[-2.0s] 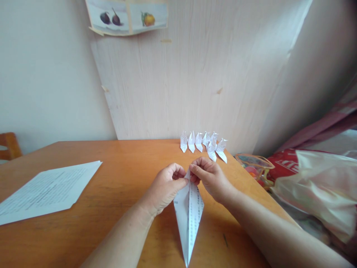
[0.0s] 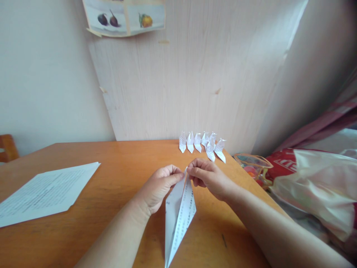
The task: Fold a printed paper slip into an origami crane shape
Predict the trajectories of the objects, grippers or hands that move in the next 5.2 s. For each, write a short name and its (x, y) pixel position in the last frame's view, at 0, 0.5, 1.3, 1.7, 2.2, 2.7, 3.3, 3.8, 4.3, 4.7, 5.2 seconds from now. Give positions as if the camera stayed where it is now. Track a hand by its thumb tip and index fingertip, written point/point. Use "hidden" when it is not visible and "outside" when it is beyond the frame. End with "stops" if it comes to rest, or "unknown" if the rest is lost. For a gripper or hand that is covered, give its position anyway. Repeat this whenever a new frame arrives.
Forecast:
folded printed paper: (180, 211) (179, 212) (188, 187) (198, 200) (197, 201) (197, 202) (196, 206) (197, 206) (196, 204) (194, 208) (199, 212)
left hand: (187, 174)/(183, 177) (187, 175)/(184, 177) (176, 165)/(171, 165) (182, 170)/(179, 171) (180, 170)/(178, 170) (180, 171)/(178, 169) (180, 173)/(177, 170) (180, 174)/(179, 174) (181, 174)/(179, 174) (182, 175)/(180, 173) (183, 175)/(182, 177)
right hand: (187, 170)/(191, 173) (187, 169)/(190, 175) (187, 170)/(187, 172) (185, 173)/(185, 177) (184, 173)/(187, 178) (185, 174)/(187, 179) (184, 176)/(187, 181) (184, 177)/(187, 181) (186, 177)/(186, 180) (185, 178)/(185, 180) (187, 175)/(182, 177)

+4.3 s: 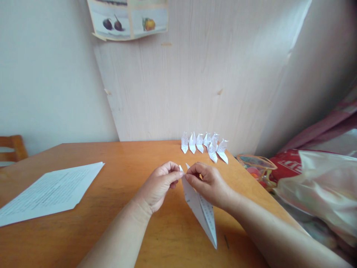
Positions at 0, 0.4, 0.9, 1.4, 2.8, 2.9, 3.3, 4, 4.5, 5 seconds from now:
folded printed paper: (198, 204) (196, 208) (201, 212) (201, 212) (188, 189) (186, 188) (179, 184) (175, 195) stops
left hand: (184, 174)/(181, 174) (184, 175)/(182, 173) (185, 175)/(184, 177) (185, 175)/(184, 176) (182, 171)/(178, 166) (179, 172)/(174, 164) (170, 173)/(158, 159) (160, 176)/(161, 172) (172, 195)/(176, 199) (172, 203)/(176, 202)
right hand: (189, 177)/(189, 180) (188, 178)/(188, 180) (189, 175)/(184, 178) (186, 177)/(187, 181) (188, 180)/(185, 177) (188, 178)/(185, 173) (184, 185)/(181, 178) (191, 202)/(181, 202) (190, 197)/(183, 199) (188, 203)/(182, 202)

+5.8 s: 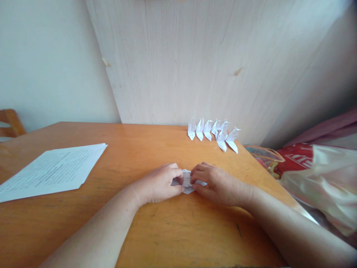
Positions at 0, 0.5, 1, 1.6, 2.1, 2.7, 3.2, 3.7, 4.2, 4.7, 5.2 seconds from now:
left hand: (186, 189)/(184, 189) (177, 186)/(180, 186) (174, 187)/(177, 188) (172, 187)/(175, 188) (167, 188)/(173, 187) (174, 187)/(174, 188) (180, 183)/(175, 187) (181, 182)/(176, 186) stops

